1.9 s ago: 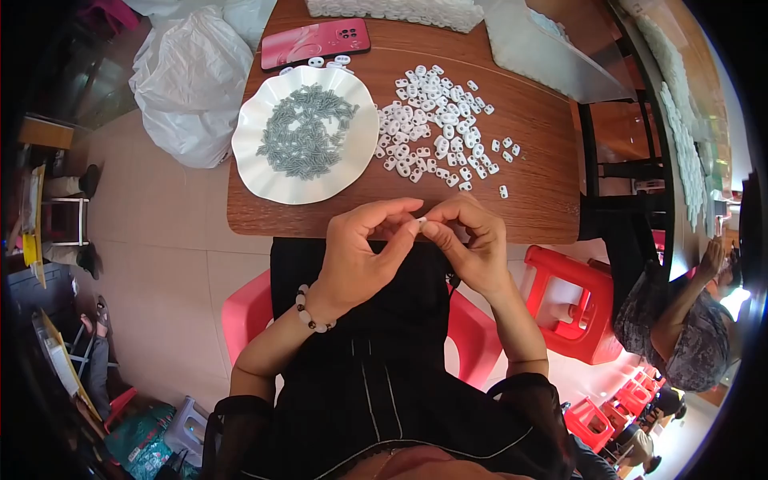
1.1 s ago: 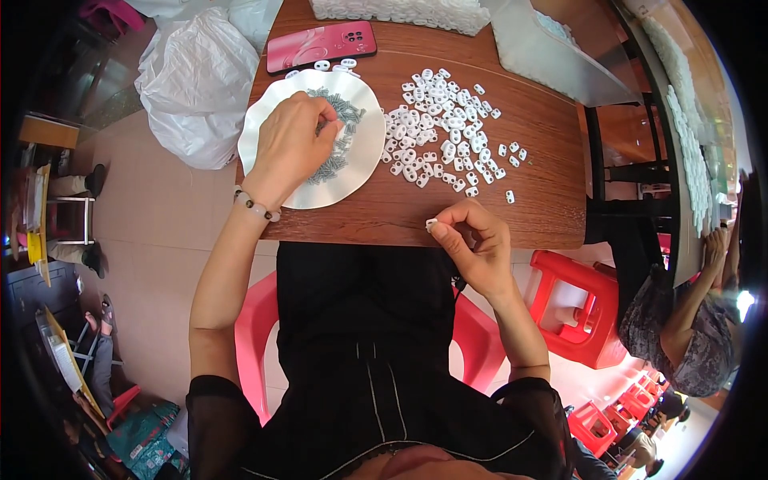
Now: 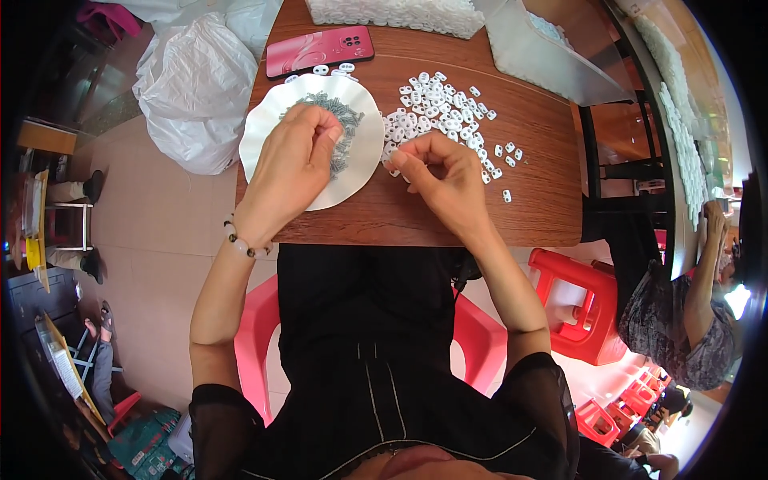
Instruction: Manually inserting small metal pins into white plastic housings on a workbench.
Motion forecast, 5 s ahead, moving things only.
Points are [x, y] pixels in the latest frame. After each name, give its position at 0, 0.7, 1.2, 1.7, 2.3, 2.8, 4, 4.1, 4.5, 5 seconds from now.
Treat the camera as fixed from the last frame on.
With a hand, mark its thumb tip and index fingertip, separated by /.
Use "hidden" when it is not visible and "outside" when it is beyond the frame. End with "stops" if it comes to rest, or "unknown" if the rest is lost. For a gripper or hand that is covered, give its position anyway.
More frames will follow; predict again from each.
small white plastic insert: [394, 154] hidden hidden [441, 236] [446, 240] [442, 243] [443, 233] [445, 233] [457, 235] [462, 228]
small metal spring pin: hidden hidden hidden [433, 232] [436, 243] [435, 243] [434, 232] [436, 231] [449, 234] [454, 226]
left hand: [334, 131]/[331, 133] [393, 180]/[386, 177] [437, 235]/[436, 234] [428, 231]/[428, 229] [429, 243]/[426, 243] [430, 241]/[426, 243] [415, 224]/[422, 223] [412, 220]/[421, 219] [450, 163]/[441, 143] [441, 159]/[438, 149]
right hand: [398, 158]/[400, 159] [410, 185]/[409, 177] [449, 235]/[446, 230] [447, 239]/[442, 231] [455, 242]/[450, 246] [450, 245]/[450, 247] [452, 234]/[447, 240] [453, 234]/[448, 240] [465, 238]/[461, 241] [469, 231]/[466, 234]

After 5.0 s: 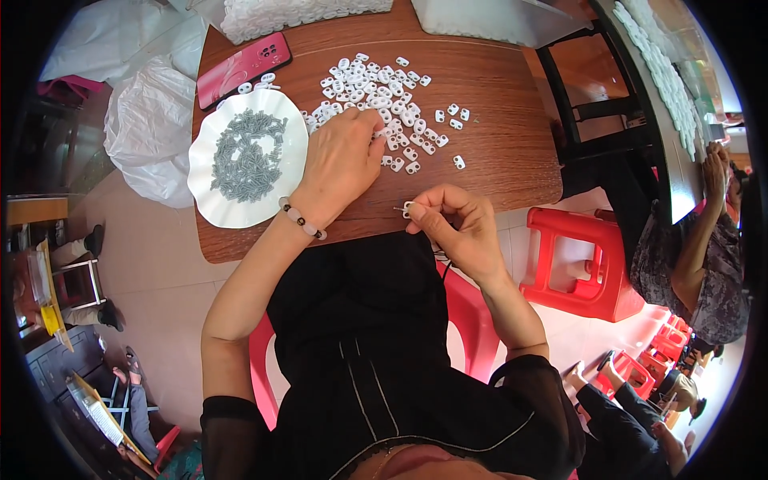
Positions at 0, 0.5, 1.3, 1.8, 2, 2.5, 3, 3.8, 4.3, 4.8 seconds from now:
small white plastic insert: [408, 209] [408, 206] [405, 213] [392, 229] [390, 229] [388, 227] [384, 239] [391, 257] [392, 264] [395, 272]
small metal spring pin: [398, 209] [398, 205] [396, 211] [381, 227] [380, 227] [380, 227] hidden hidden hidden hidden
white oval plastic housing: hidden hidden [365, 201] [369, 222] [370, 220] [372, 222] [374, 236] [384, 252] [385, 263] [389, 271]
left hand: [379, 141]/[373, 132] [390, 138]/[380, 131] [356, 206]/[360, 189] [359, 222]/[371, 211] [360, 222]/[370, 212] [364, 227]/[370, 214] [367, 240]/[373, 225] [371, 254]/[382, 250] [377, 263]/[385, 268] [381, 270]/[388, 278]
right hand: [416, 211]/[414, 215] [415, 208]/[413, 212] [412, 213]/[410, 215] [399, 230]/[401, 235] [398, 230]/[400, 235] [395, 228]/[398, 235] [387, 244]/[384, 235] [388, 267]/[370, 237] [388, 284]/[369, 248] [392, 294]/[372, 257]

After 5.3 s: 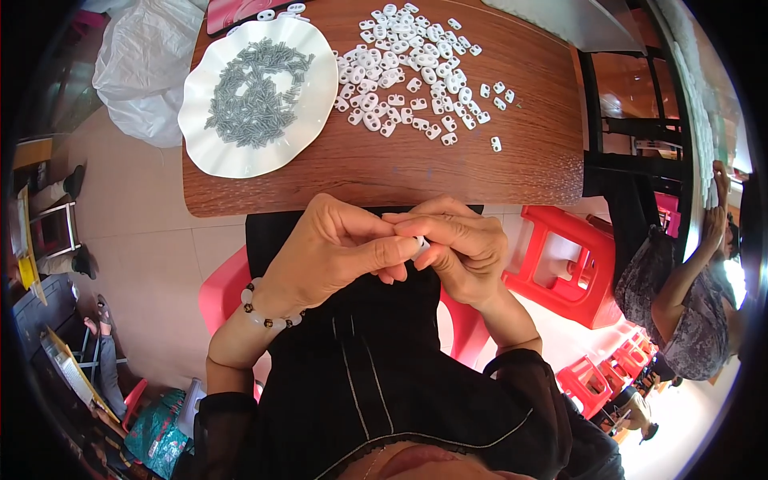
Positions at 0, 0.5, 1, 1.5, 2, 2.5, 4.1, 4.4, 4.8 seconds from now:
small white plastic insert: [425, 245] [427, 211] [424, 205] [434, 186] [427, 181] [429, 187] [453, 141] hidden hidden
white oval plastic housing: [419, 244] [420, 211] [418, 202] [428, 183] [420, 179] [422, 184] [448, 139] hidden hidden
left hand: [411, 243]/[413, 257] [412, 207]/[420, 220] [408, 198]/[416, 213] [419, 178]/[427, 194] [407, 169]/[416, 193] [413, 178]/[418, 197] [394, 163]/[410, 186] [394, 163]/[404, 191] [395, 167]/[404, 194]
right hand: [415, 262]/[401, 229] [422, 223]/[406, 193] [421, 216]/[400, 181] [431, 197]/[412, 162] [430, 191]/[410, 155] [427, 187]/[405, 165] [451, 143]/[434, 123] outside outside

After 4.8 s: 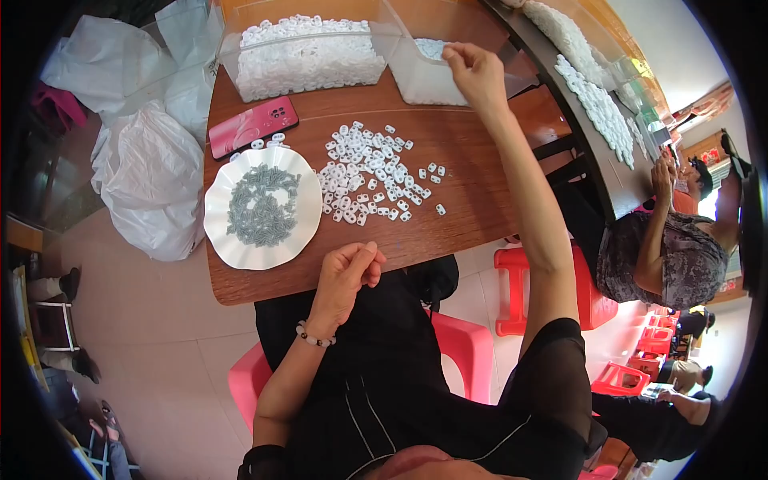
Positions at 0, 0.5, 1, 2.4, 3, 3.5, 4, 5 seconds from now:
small white plastic insert: hidden hidden hidden [389, 246] [386, 247] [359, 223] [372, 235] [398, 259]
left hand: [372, 244]/[384, 262] [374, 245]/[385, 263] [374, 245]/[386, 262] [366, 259]/[370, 251] [284, 208]/[278, 203] [278, 195]/[277, 204] [348, 243]/[344, 248] [384, 265]/[380, 265]
right hand: [450, 55]/[450, 52] [382, 179]/[378, 169] [388, 193]/[379, 187] [395, 251]/[392, 242] [388, 249]/[389, 246] [365, 224]/[367, 222] [363, 248]/[362, 239] [402, 263]/[397, 243]

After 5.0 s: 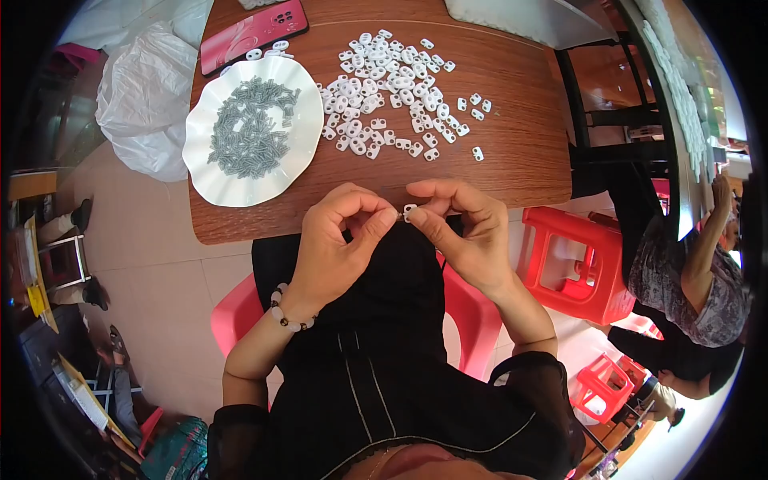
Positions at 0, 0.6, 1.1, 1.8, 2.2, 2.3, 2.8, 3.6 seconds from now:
right hand: [415, 218]/[414, 191] [413, 219]/[412, 192] [411, 221]/[411, 209] [413, 218]/[414, 207] [415, 217]/[415, 203] [415, 218]/[414, 204] [410, 221]/[412, 209] [410, 220]/[406, 204]

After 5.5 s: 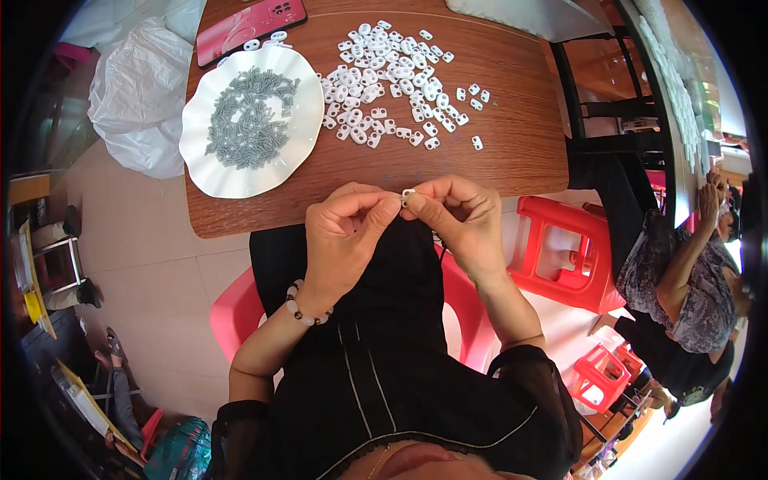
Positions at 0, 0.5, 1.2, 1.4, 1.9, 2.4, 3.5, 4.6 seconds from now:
small white plastic insert: [408, 197] [432, 184] [421, 185] [433, 174] [430, 157] [429, 161] [426, 178] [435, 195]
small metal spring pin: [401, 198] [419, 185] [409, 185] [422, 172] [418, 156] [418, 160] hidden hidden
white oval plastic housing: hidden hidden hidden hidden [401, 151] [402, 157] [414, 175] [423, 188]
left hand: [394, 205]/[398, 198] [373, 162]/[375, 150] [398, 80]/[393, 67] [399, 81]/[395, 75] [384, 142]/[405, 152] [388, 149]/[406, 157] [403, 168]/[415, 177] [414, 182]/[428, 202]
right hand: [413, 199]/[411, 200] [438, 186]/[435, 189] [427, 188]/[423, 187] [440, 177]/[434, 176] [442, 157]/[436, 157] [438, 163]/[437, 165] [431, 172]/[418, 151] [435, 196]/[410, 162]

